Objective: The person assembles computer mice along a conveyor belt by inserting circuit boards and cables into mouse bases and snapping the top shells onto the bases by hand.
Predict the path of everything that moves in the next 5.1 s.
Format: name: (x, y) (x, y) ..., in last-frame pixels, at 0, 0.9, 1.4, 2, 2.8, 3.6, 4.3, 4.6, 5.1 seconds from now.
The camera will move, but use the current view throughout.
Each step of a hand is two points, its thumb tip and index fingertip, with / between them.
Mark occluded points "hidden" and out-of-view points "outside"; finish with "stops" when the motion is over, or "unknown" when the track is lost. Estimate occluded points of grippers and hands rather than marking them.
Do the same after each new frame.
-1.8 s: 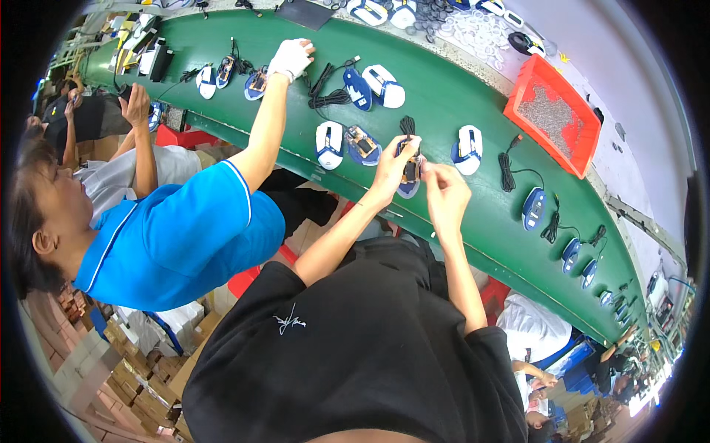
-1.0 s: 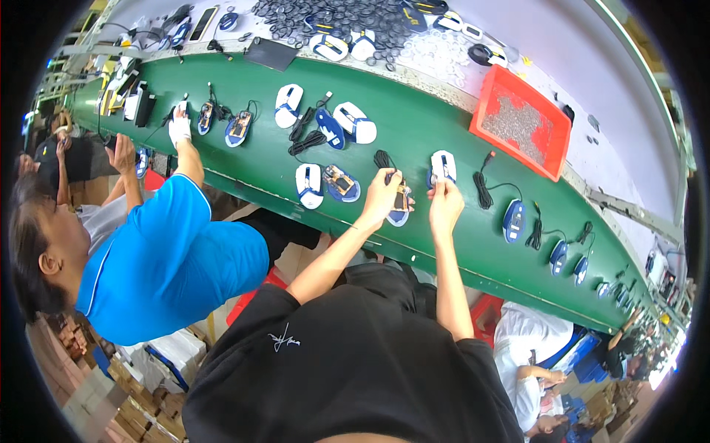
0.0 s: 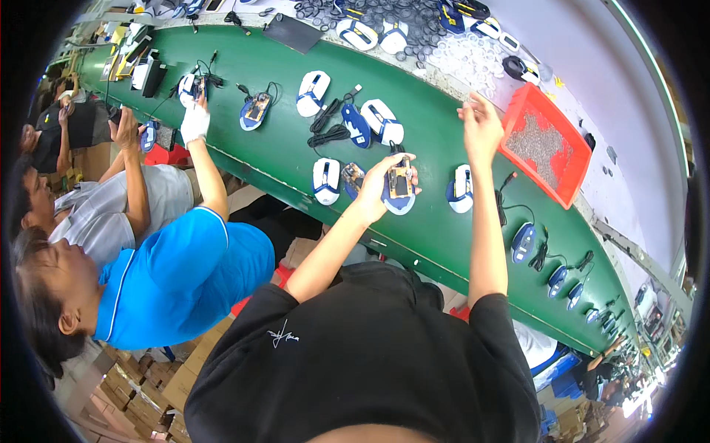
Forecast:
blue mouse base with circuit board and cable: (398, 186) (373, 211) (378, 199) (403, 206) (401, 216) (390, 197) (401, 202) (396, 200) (416, 200)
white and blue mouse top shell: (460, 188) (460, 188) (460, 188) (460, 188) (460, 188) (471, 186) (415, 203) (409, 201) hidden
small translucent white scroll wheel: hidden (361, 93) (408, 137) (415, 192) (415, 191) (394, 172) hidden hidden hidden
left hand: (399, 154)/(412, 158) (374, 178)/(387, 182) (374, 166)/(390, 165) (402, 166)/(421, 174) (401, 173)/(421, 181) (384, 161)/(410, 173) (405, 166)/(425, 173) (402, 163)/(425, 176) (413, 167)/(429, 160)
right hand: (465, 103)/(470, 96) (365, 99)/(361, 87) (415, 140)/(410, 130) (419, 194)/(425, 190) (419, 199)/(429, 189) (459, 191)/(486, 181) (386, 222)/(427, 182) (386, 217)/(425, 182) (439, 209)/(422, 204)

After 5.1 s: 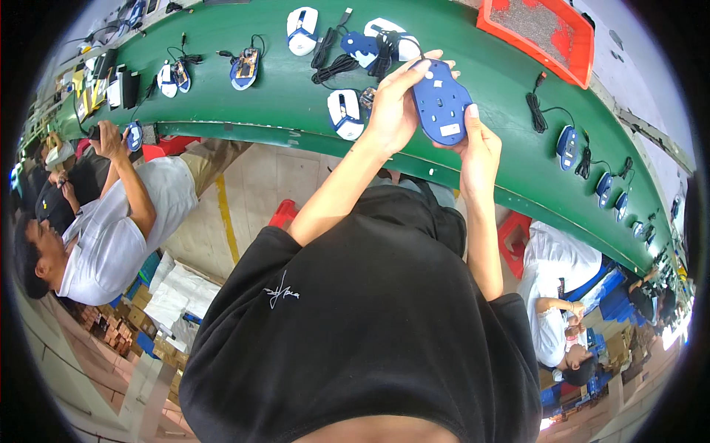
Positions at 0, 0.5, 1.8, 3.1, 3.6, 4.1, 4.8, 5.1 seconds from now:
blue mouse base with circuit board and cable: (440, 102) (507, 87) (514, 93) stops
blue mouse base with circuit board and cable: (368, 100) (368, 100) (368, 100) (393, 104) (365, 106) (355, 89) (331, 100) (321, 88)
white and blue mouse top shell: (345, 114) (345, 114) (348, 110) (280, 103) stops
left hand: (426, 65)/(441, 57) (412, 74)/(415, 65) (365, 121)/(336, 96) (399, 101)/(369, 88) (353, 79)/(368, 73) (351, 69)/(345, 62) (316, 71)/(334, 68) (299, 58)/(323, 55)
right hand: (468, 108)/(446, 109) (513, 101)/(511, 98) (432, 107)/(439, 105) (396, 117)/(402, 87) (365, 108)/(378, 86) (358, 79)/(360, 70) outside (357, 17)/(358, 14)

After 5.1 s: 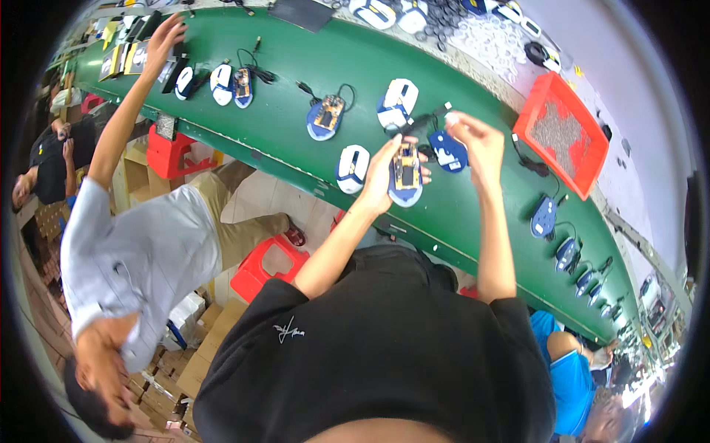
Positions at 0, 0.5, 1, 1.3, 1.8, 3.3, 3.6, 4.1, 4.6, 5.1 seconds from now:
blue mouse base with circuit board and cable: (406, 175) (422, 187) (417, 177) (412, 188) (372, 145) (439, 186) (450, 181) (458, 184) (449, 179) (421, 186)
white and blue mouse top shell: (353, 168) (353, 168) (353, 168) (353, 168) hidden (418, 188) (429, 179) (442, 178) (425, 184) (404, 192)
small translucent white scroll wheel: (451, 119) (440, 178) (433, 174) (425, 161) (375, 117) hidden hidden hidden hidden hidden
left hand: (396, 138)/(415, 142) (423, 156)/(438, 158) (435, 173)/(426, 166) (423, 163)/(418, 158) (374, 117)/(382, 113) (444, 168)/(439, 154) (433, 147)/(444, 143) (546, 106)/(546, 86) (441, 175)/(439, 156) (422, 148)/(441, 151)
right hand: (458, 120)/(456, 113) (444, 183)/(449, 173) (435, 188)/(441, 179) (424, 188)/(426, 176) (348, 167)/(366, 147) (432, 197)/(460, 170) (449, 192)/(463, 169) (461, 190)/(464, 178) (456, 188)/(460, 176) (416, 204)/(424, 195)

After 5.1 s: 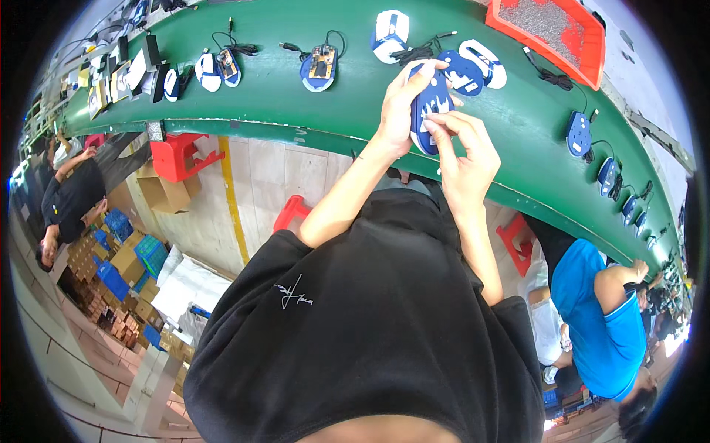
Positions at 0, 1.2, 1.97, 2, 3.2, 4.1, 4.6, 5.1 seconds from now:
blue mouse base with circuit board and cable: (432, 109) (415, 99) (437, 104) (436, 104) (417, 96) (406, 92) (399, 89) (393, 87)
white and blue mouse top shell: (415, 120) (393, 111) (407, 120) (406, 120) (381, 102) (366, 97) (354, 94) (346, 92)
left hand: (420, 66)/(444, 68) (397, 53)/(419, 60) (443, 90)/(411, 83) (443, 90)/(410, 82) (421, 83)/(381, 64) (410, 80)/(368, 59) (403, 77)/(361, 56) (395, 75)/(355, 57)
right hand: (431, 129)/(437, 116) (398, 134)/(421, 90) (447, 115)/(452, 100) (447, 114)/(452, 100) (428, 104)/(433, 89) (419, 102)/(421, 86) (410, 102)/(414, 85) (406, 97)/(412, 79)

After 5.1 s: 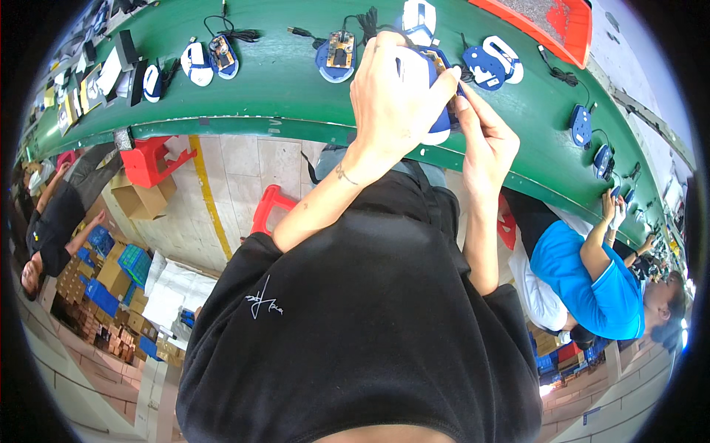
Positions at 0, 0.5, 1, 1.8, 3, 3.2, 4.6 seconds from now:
blue mouse base with circuit board and cable: (449, 89) (438, 97) (424, 113) (428, 114) (424, 79) (420, 75) (376, 92)
white and blue mouse top shell: (428, 97) (404, 100) (392, 112) (396, 110) (394, 94) (391, 90) (345, 97)
left hand: (456, 78)/(410, 52) (431, 52)/(419, 48) (416, 61)/(433, 59) (425, 61)/(433, 57) (416, 41)/(387, 35) (414, 38)/(381, 32) (375, 41)/(371, 36)
right hand: (461, 100)/(463, 80) (473, 101)/(464, 83) (436, 113)/(440, 102) (442, 121)/(445, 108) (432, 101)/(445, 80) (429, 98)/(441, 77) (390, 91)/(397, 79)

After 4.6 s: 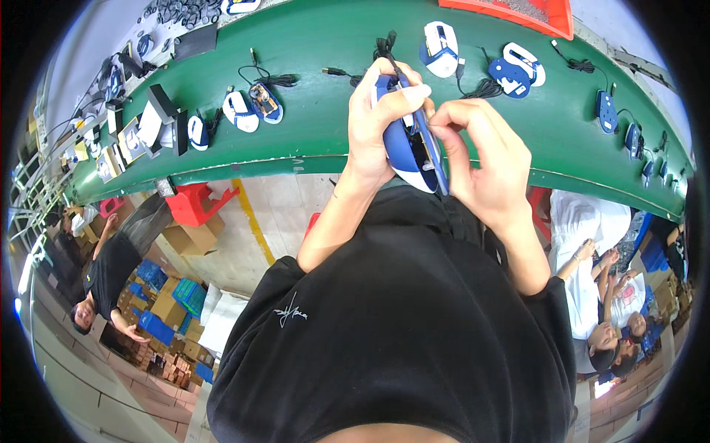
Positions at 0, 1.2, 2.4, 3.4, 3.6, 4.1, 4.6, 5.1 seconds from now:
blue mouse base with circuit board and cable: (427, 135) (418, 105) (404, 108) (392, 104) (391, 104) (384, 105) (377, 109) (371, 109)
white and blue mouse top shell: (401, 142) (395, 99) (385, 106) (371, 101) (369, 101) (362, 104) (354, 108) (348, 108)
left hand: (417, 88)/(411, 80) (413, 68)/(374, 69) (396, 72)/(360, 70) (383, 67)/(348, 65) (380, 68)/(346, 67) (374, 68)/(338, 71) (365, 69)/(329, 70) (362, 71)/(325, 73)
right hand: (439, 132)/(444, 122) (440, 132)/(484, 88) (412, 107)/(412, 96) (398, 100)/(399, 87) (398, 103)/(397, 89) (393, 105)/(392, 89) (386, 109)/(385, 92) (383, 108)/(381, 93)

